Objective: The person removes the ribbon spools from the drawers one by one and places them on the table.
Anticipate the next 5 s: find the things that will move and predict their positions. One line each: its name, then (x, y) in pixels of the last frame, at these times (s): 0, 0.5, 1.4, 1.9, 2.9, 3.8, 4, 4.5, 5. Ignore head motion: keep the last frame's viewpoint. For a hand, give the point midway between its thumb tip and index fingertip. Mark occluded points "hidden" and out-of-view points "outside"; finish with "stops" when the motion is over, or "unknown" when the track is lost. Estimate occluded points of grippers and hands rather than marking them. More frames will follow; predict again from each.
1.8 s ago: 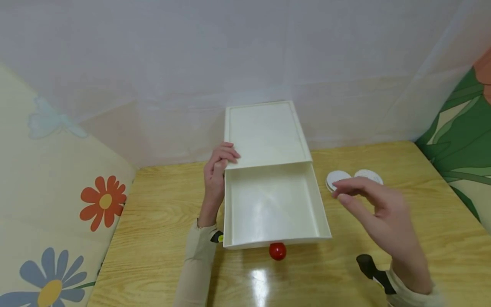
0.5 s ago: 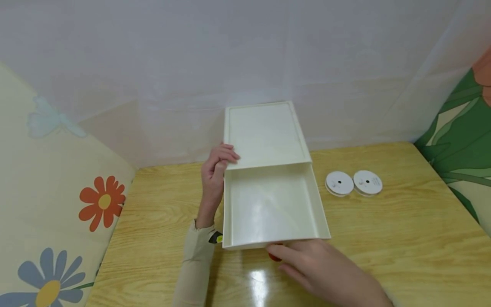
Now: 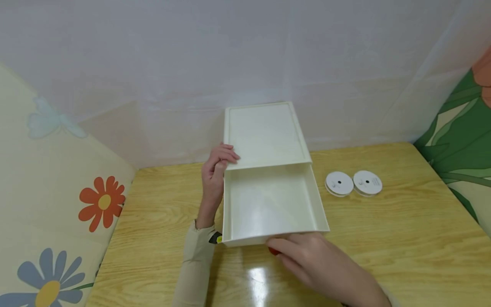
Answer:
white drawer with red knob: (273, 206) (272, 197) (268, 181) (267, 175) stops
white drawer with red knob: hidden hidden (266, 193) (266, 193) (266, 193) (268, 192) (268, 195) (269, 198) (271, 203)
right hand: (264, 251) (263, 230) (257, 190) (257, 183) (265, 193) (258, 197) (260, 201) (261, 213) (263, 226)

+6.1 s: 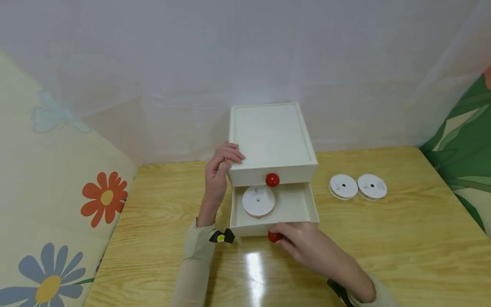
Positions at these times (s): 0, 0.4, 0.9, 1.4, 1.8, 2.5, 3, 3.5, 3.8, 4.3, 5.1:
white drawer with red knob: (275, 210) (277, 214) (277, 217) stops
white spool of pink ribbon: (259, 201) (259, 201) (259, 201) (259, 201) (259, 201) (259, 201) (258, 219) (256, 220) (255, 221) (254, 228) (253, 228)
right hand: (264, 239) (267, 249) (268, 258) (270, 263) (273, 260) (265, 218) (257, 225) (253, 224) (251, 225) (248, 231) (248, 235)

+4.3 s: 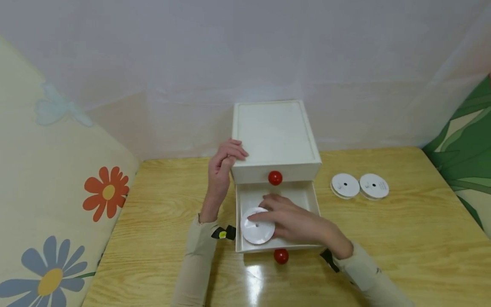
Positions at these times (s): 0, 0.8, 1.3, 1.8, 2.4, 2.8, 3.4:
white spool of pink ribbon: (258, 225) (257, 225) (262, 215) (288, 212) (343, 190) (349, 192) (353, 208)
right hand: (250, 229) (250, 232) (255, 221) (281, 217) (335, 195) (340, 197) (343, 209)

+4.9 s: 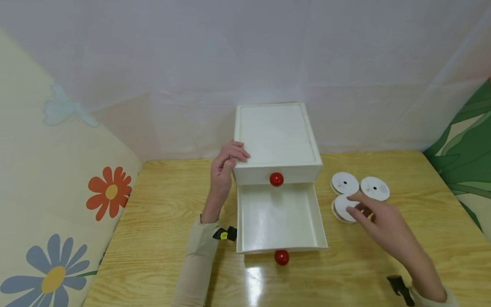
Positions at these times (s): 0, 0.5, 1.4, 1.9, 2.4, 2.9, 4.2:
white drawer with red knob: (280, 218) (280, 218) (280, 218) (279, 213) (276, 202) (275, 196) (274, 191)
right hand: (337, 206) (303, 260) (271, 259) (270, 247) (266, 223) (266, 206) (265, 197)

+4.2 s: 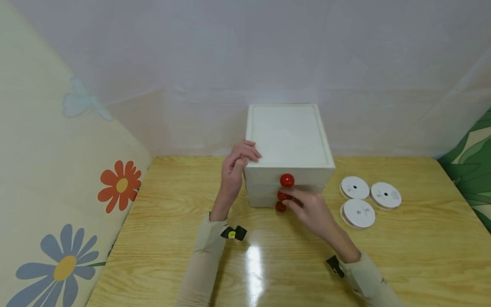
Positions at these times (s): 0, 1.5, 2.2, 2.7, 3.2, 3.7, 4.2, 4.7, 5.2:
white drawer with red knob: (281, 203) (281, 205) (282, 211) (284, 218) (283, 223) (283, 227) stops
right hand: (273, 198) (271, 210) (273, 224) (274, 240) (274, 253) (273, 261) (271, 267) (278, 238) (281, 237)

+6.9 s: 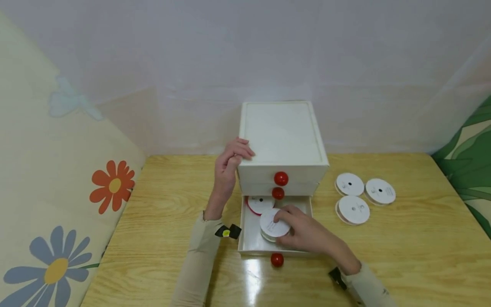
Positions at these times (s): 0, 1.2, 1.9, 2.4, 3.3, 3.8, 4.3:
white spool of pink ribbon: (353, 210) (353, 210) (353, 210) (353, 210) (353, 210) (351, 210) (343, 207)
white spool of cream ribbon: (275, 224) (294, 218) (341, 192) (370, 179) (389, 210) (384, 214) (375, 212)
right hand: (267, 234) (290, 216) (334, 197) (362, 185) (379, 210) (373, 215) (361, 215)

